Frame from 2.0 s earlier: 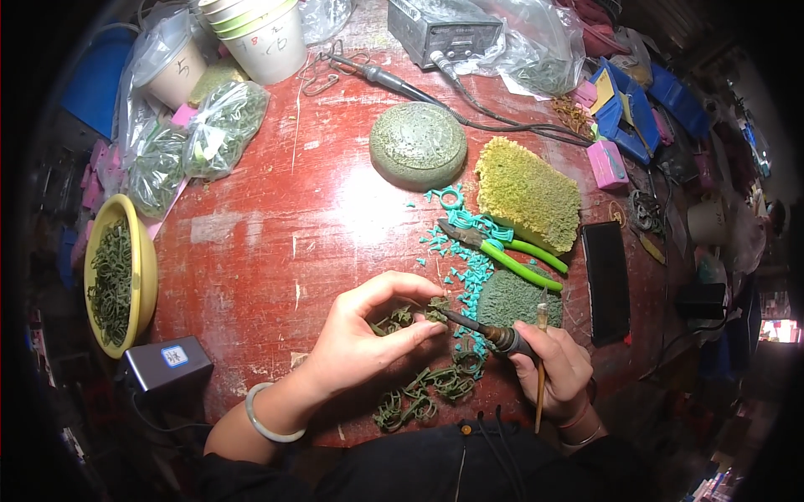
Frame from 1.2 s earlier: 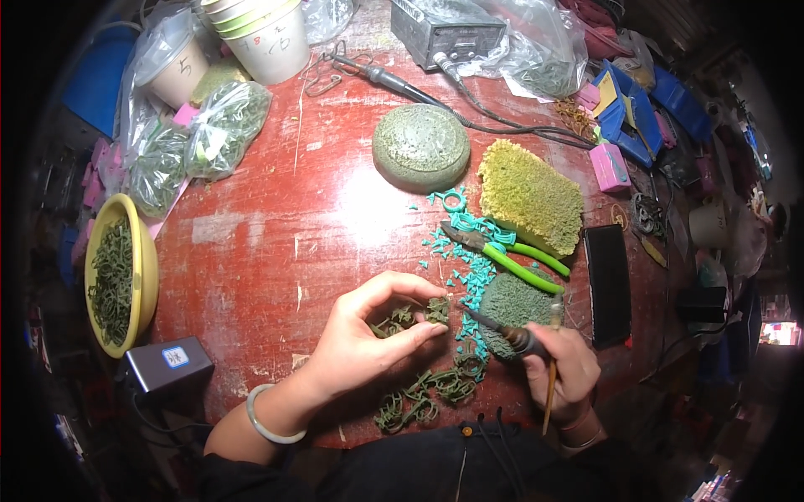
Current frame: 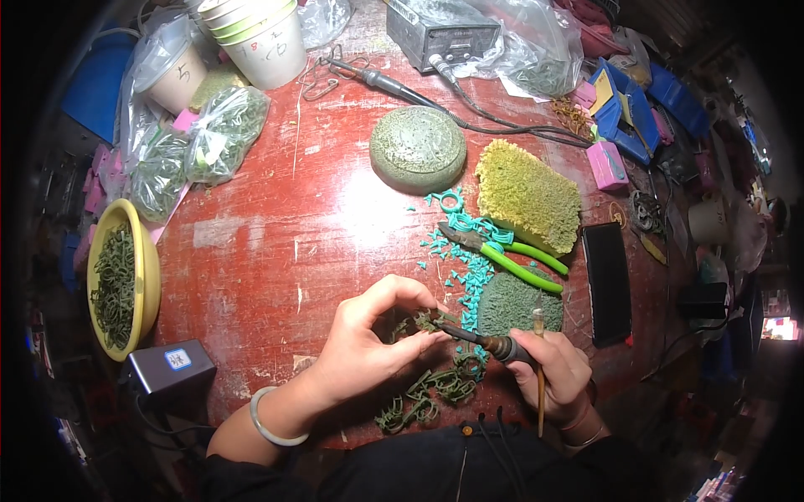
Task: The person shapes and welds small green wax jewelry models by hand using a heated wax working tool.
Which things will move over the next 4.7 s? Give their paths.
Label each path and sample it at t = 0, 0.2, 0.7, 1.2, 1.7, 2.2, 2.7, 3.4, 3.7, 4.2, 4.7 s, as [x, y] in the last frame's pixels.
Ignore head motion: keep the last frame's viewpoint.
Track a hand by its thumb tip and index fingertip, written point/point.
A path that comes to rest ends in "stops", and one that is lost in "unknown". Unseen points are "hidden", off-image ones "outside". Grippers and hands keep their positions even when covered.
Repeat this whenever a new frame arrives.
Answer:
heated wax pen with dark grip: [500, 346] [499, 347] [498, 348] [501, 346] [499, 345] [517, 338] [529, 333] [498, 346] [500, 344] [501, 345] [544, 302]
wooden-handled carving knife: [541, 374] [541, 374] [538, 373] [544, 372] [542, 372] [553, 369] [559, 368] [539, 373] [540, 373] [543, 372] [571, 345]
left hand: [433, 336]/[430, 306] [430, 336]/[427, 305] [428, 336]/[427, 302] [430, 334]/[428, 302] [429, 332]/[426, 301] [424, 331]/[421, 301] [434, 332]/[426, 297] [433, 336]/[432, 300] [433, 337]/[431, 305] [433, 335]/[434, 303] [427, 389]/[419, 365]
right hand: [503, 363]/[514, 330] [503, 363]/[514, 331] [504, 361]/[515, 335] [507, 360]/[515, 331] [507, 360]/[517, 333] [525, 350]/[535, 321] [531, 346]/[545, 316] [503, 365]/[515, 332] [505, 363]/[516, 330] [507, 361]/[519, 330] [547, 324]/[560, 299]

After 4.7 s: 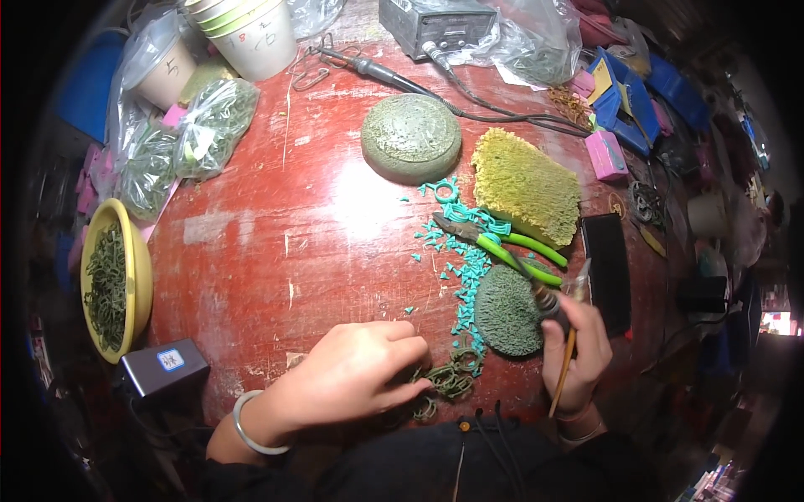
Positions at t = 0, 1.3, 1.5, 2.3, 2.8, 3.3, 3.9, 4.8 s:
heated wax pen with dark grip: [543, 296] [507, 329] [541, 300] [501, 332] [501, 333] [532, 314] [501, 337] [498, 341]
wooden-handled carving knife: [570, 340] [546, 360] [566, 341] [543, 363] [539, 363] [559, 351] [543, 364] [540, 365]
bunch of green wax ring models: hidden [398, 308] [395, 308] [408, 311] [410, 313] [409, 313] [414, 317] [414, 318]
left hand: [423, 386]/[414, 362] [414, 322]/[411, 299] [412, 314]/[405, 298] [424, 329]/[427, 289] [425, 330]/[429, 291] [424, 332]/[421, 291] [418, 328]/[413, 305] [414, 328]/[413, 307]
right hand: [545, 318]/[559, 293] [513, 348]/[526, 315] [543, 320]/[559, 292] [509, 351]/[522, 320] [507, 349]/[519, 320] [534, 330]/[546, 300] [506, 353]/[518, 321] [505, 355]/[515, 324]

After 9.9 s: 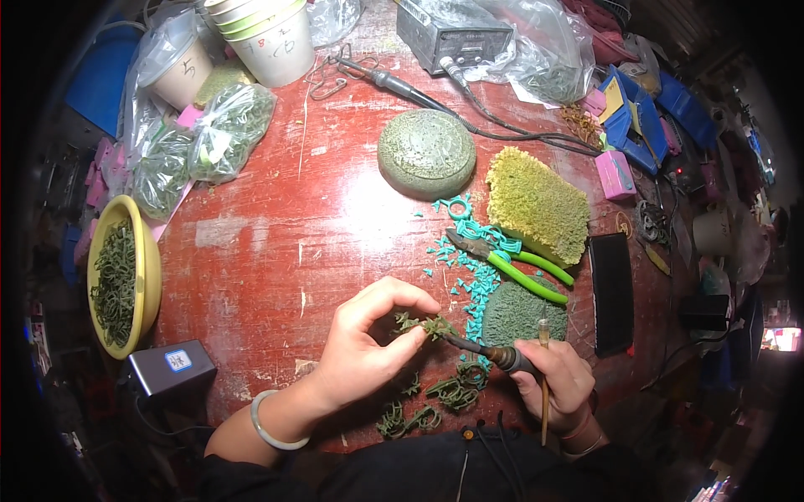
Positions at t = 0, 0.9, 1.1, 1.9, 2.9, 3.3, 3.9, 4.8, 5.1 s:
heated wax pen with dark grip: [502, 356] [532, 326] [533, 321] [538, 322] [539, 323] [566, 309] [519, 344] [505, 352] [510, 349]
wooden-handled carving knife: [545, 380] [562, 362] [563, 359] [565, 359] [569, 361] [584, 354] [555, 373] [546, 378] [548, 375]
bunch of green wax ring models: hidden [409, 314] [406, 307] [395, 309] [434, 344] [404, 344] [413, 329] stops
right hand: [509, 371]/[520, 342] [540, 344]/[553, 318] [536, 343]/[550, 317] [540, 341]/[556, 315] [539, 344]/[557, 317] [564, 330]/[582, 304] [522, 361]/[542, 329] [511, 369]/[526, 336] [514, 366]/[529, 335]

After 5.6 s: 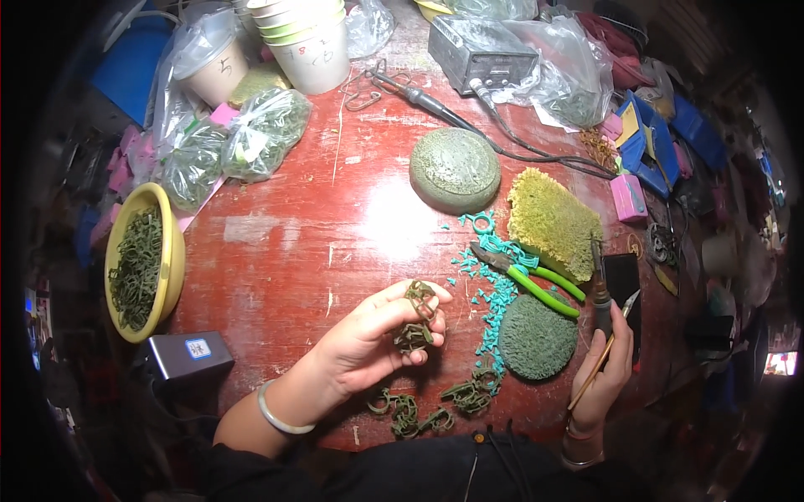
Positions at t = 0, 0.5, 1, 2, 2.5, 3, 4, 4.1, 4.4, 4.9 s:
heated wax pen with dark grip: [602, 299] [578, 308] [578, 308] [571, 314] [589, 304] [576, 303] [584, 307] [583, 311] [585, 304] [529, 341]
wooden-handled carving knife: [605, 350] [589, 359] [590, 356] [585, 364] [597, 353] [590, 352] [595, 356] [595, 360] [597, 355] [561, 371]
bunch of green wax ring models: [417, 319] [412, 312] [229, 261] hidden hidden hidden hidden hidden hidden hidden
loose pile of green wax ring models: [435, 407] [435, 407] [435, 407] [462, 407] [465, 351] [442, 362] stops
small cluster of green wax models: hidden hidden hidden hidden hidden hidden [430, 304] [428, 301] [433, 303] [443, 312]
left hand: [418, 304]/[442, 294] [400, 285]/[447, 282] [201, 238]/[246, 216] [449, 436]/[486, 415] [453, 326]/[454, 301] [455, 334]/[453, 318] [421, 300]/[433, 281] [421, 300]/[433, 278] [432, 319]/[433, 289] [441, 329]/[441, 298]
right hand: [602, 331]/[613, 303] [582, 339]/[595, 311] [586, 336]/[594, 310] [575, 340]/[592, 316] [589, 331]/[604, 308] [580, 331]/[593, 307] [588, 332]/[600, 310] [583, 337]/[596, 314] [590, 332]/[602, 310] [532, 360]/[545, 329]

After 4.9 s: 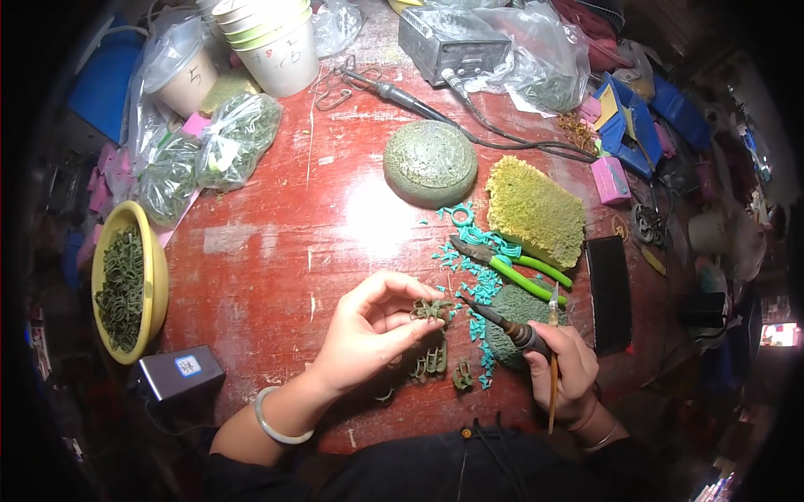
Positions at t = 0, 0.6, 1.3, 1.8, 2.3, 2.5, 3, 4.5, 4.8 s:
heated wax pen with dark grip: [519, 333] [504, 342] [505, 342] [507, 343] [504, 344] [503, 344] [581, 288] [504, 345] [503, 343]
wooden-handled carving knife: [554, 360] [545, 373] [546, 373] [546, 372] [545, 373] [546, 373] [592, 338] [545, 369] [546, 368]
right hand: [524, 351]/[535, 319] [506, 359]/[521, 331] unknown

